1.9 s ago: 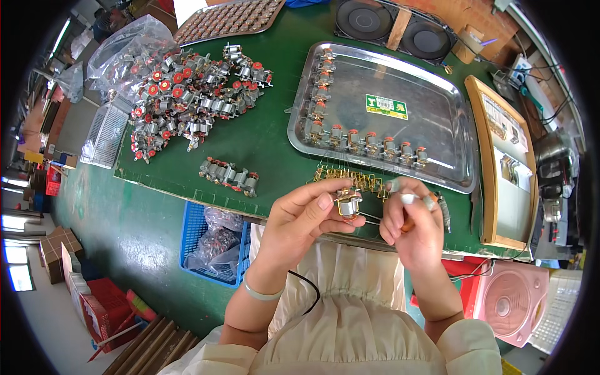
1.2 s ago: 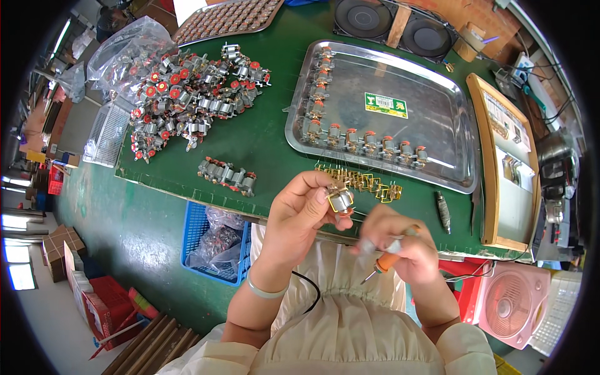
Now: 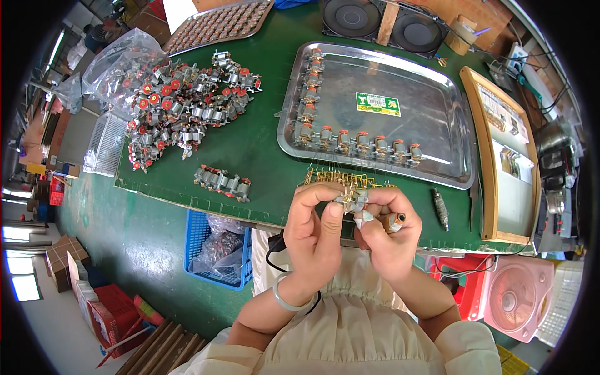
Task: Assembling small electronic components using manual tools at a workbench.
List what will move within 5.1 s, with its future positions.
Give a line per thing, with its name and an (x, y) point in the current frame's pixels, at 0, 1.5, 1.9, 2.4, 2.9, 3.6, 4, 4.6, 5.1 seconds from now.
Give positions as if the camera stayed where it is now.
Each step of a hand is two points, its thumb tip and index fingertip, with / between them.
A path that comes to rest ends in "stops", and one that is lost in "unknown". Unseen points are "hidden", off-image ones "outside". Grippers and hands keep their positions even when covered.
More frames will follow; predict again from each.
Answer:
small silver meter movement with red cap: (354, 200) (347, 192) (332, 188) (349, 190) (349, 194) (352, 190) (378, 197) (408, 204) (410, 199)
orange-handled screwdriver: (392, 222) (440, 220) (422, 228) (391, 241) (402, 240) (433, 231) (446, 227) (450, 243) (449, 250)
metal tweezers: (371, 221) (371, 221) (364, 211) (362, 210) (363, 217) (352, 228) (382, 244) stops
gray tape-wrapped hand tool: (441, 208) (441, 208) (441, 208) (441, 208) (441, 208) (441, 208) (445, 206) (444, 223) (447, 219)
left hand: (340, 204)/(339, 196) (328, 191)/(334, 179) (316, 196)/(318, 187) (347, 212)/(340, 194) (348, 215)/(335, 201) (348, 214)/(337, 185) (373, 219)/(364, 198) (399, 219)/(400, 215) (399, 214)/(405, 207)
right hand: (360, 215)/(362, 197) (420, 214)/(432, 198) (378, 226)/(381, 212) (379, 225)/(376, 206) (376, 226)/(374, 214) (370, 239)/(376, 231) (430, 221)/(443, 202) (431, 236)/(443, 216) (438, 236)/(450, 219)

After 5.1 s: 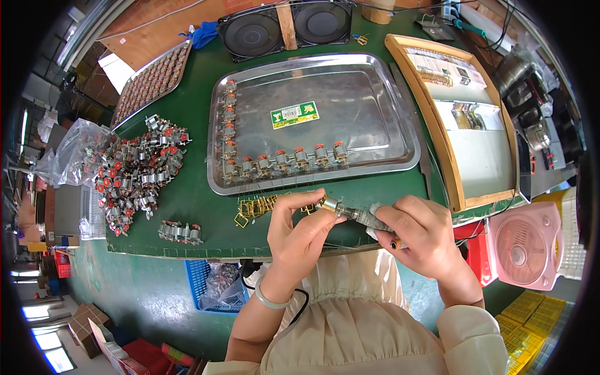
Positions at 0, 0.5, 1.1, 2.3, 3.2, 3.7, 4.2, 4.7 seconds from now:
small silver meter movement with red cap: (331, 205) (330, 204) (349, 199) (359, 150) stops
small silver meter movement with red cap: (166, 231) (166, 231) (166, 231) (166, 231) (231, 241) (247, 234) (256, 217) (262, 223)
orange-handled screwdriver: (397, 244) (410, 216) (389, 218) (262, 267) (286, 244) (299, 234) (356, 241) (406, 209)
metal tweezers: (349, 247) (349, 247) hidden hidden hidden hidden (331, 225) (367, 206)
gray tape-wrapped hand tool: (367, 218) (371, 214) hidden (380, 210) (380, 210) (380, 210) (380, 210) (385, 201)
left hand: (336, 218)/(332, 214) (340, 217)/(334, 212) (357, 231)/(337, 199) (203, 246)/(189, 226) (250, 243)/(240, 221) (257, 233)/(244, 219) (251, 220)/(250, 204) (254, 224)/(258, 212)
right hand: (383, 230)/(386, 212) (381, 225)/(382, 217) (381, 208)/(376, 196) (263, 263)/(247, 248) (267, 238)/(246, 226) (280, 234)/(268, 220) (348, 239)/(352, 230) (393, 212)/(404, 194)

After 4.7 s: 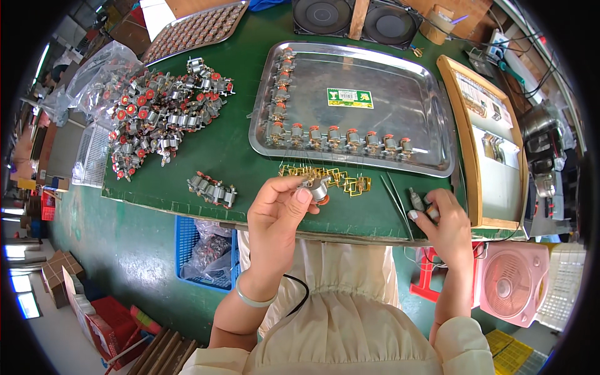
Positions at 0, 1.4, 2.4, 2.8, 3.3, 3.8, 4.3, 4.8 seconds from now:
small silver meter movement with red cap: (317, 190) (326, 179) (341, 174) (353, 185) (293, 175) (297, 184) (371, 224) (370, 211)
orange-handled screwdriver: (432, 213) (395, 214) (399, 220) (410, 212) (432, 209) (386, 205) (395, 202) (394, 208)
gray tape-wrapped hand tool: (417, 202) (360, 207) (372, 204) (384, 222) (421, 194) (421, 188) stops
small brass-colored coil frame: hidden hidden hidden hidden (368, 182) (370, 185) (381, 184) (379, 188)
left hand: (303, 192)/(306, 180) (306, 186)/(313, 174) (322, 180)/(326, 168) (329, 191)/(337, 180) (278, 180)/(282, 168) (278, 188)/(285, 175) (362, 228)/(362, 219) (364, 217)/(362, 208)
right hand: (420, 214)/(434, 200) (364, 211)/(364, 202) (365, 223)/(375, 209) (393, 217)/(385, 232) (418, 206)/(430, 189) (380, 198)/(379, 166) (388, 198)/(388, 160) (386, 204)/(386, 167)

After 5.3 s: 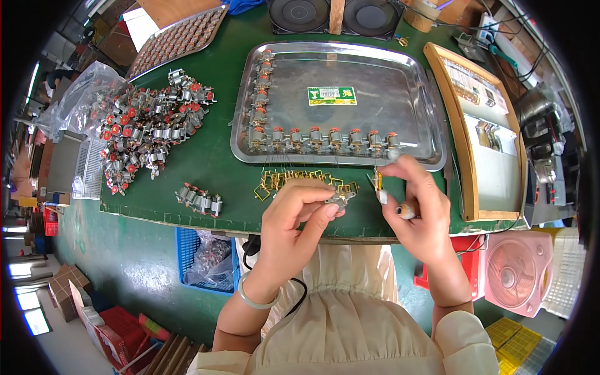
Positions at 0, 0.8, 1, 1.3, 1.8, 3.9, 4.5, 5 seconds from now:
small silver meter movement with red cap: (339, 198) (333, 201) (335, 201) (324, 199) (258, 206) hidden (246, 200) (273, 203)
orange-handled screwdriver: (407, 210) (379, 192) (380, 192) (381, 202) (334, 233) (314, 221) (312, 224) (362, 191)
small brass-colored coil frame: (378, 181) (334, 202) (336, 202) (321, 199) (245, 209) hidden (233, 201) hidden
left hand: (332, 208)/(333, 195) (323, 199)/(322, 187) (324, 199)/(325, 188) (315, 209)/(307, 190) (251, 217)/(250, 187) unknown
right hand: (388, 201)/(396, 157) (350, 203)/(344, 163) (353, 205)/(349, 166) (348, 206)/(355, 171) (338, 241)/(324, 215) (316, 218)/(319, 227) (318, 196)/(313, 230) (361, 190)/(364, 165)

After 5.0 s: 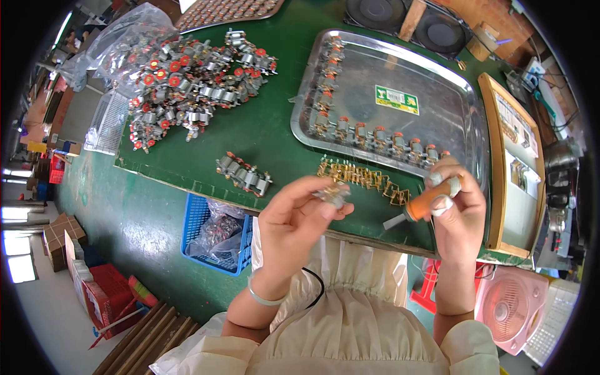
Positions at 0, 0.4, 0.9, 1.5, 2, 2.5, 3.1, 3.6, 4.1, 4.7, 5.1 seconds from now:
small silver meter movement with red cap: (333, 195) (354, 206) stops
orange-handled screwdriver: (427, 202) (404, 178) (386, 173) (386, 176) (385, 178) (388, 180) (375, 183) (388, 178) (386, 175) (384, 180) (383, 187)
left hand: (321, 207)/(319, 173) (349, 218)/(354, 195) stops
right hand: (427, 201)/(431, 177) (403, 188)/(422, 135) (387, 174)/(397, 132) (382, 180)/(394, 135) (380, 185)/(389, 139) (401, 191)/(396, 133) (376, 192)/(367, 154) (399, 185)/(394, 140) (403, 179)/(395, 132) (394, 183)/(392, 136) (371, 174)/(402, 179)

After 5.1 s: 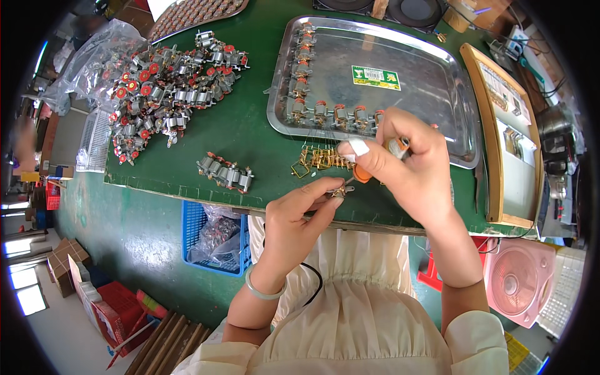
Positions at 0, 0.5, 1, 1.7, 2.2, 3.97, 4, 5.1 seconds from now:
small silver meter movement with red cap: (339, 191) (325, 184) (341, 193) (336, 186) (312, 163) (343, 180) stops
orange-handled screwdriver: (367, 169) (395, 195) (405, 183) (421, 205) (375, 208) (389, 199) (389, 199) (381, 209)
small brass-colored coil frame: hidden (326, 184) (340, 192) (336, 186) (311, 162) (341, 179) (342, 180) (335, 178)
left hand: (336, 202)/(336, 181) (303, 182)/(319, 161) (317, 184)/(336, 165) (323, 194)/(329, 157) (301, 173)/(302, 142) (313, 182)/(330, 155) (313, 180)/(328, 154) (324, 186)/(318, 170)
right hand: (353, 157)/(387, 158) (358, 202)/(354, 188) (368, 180)/(361, 169) (433, 177)/(404, 178) (366, 213)/(373, 190) (358, 209)/(353, 177) (355, 207)/(352, 176) (351, 194)/(366, 180)

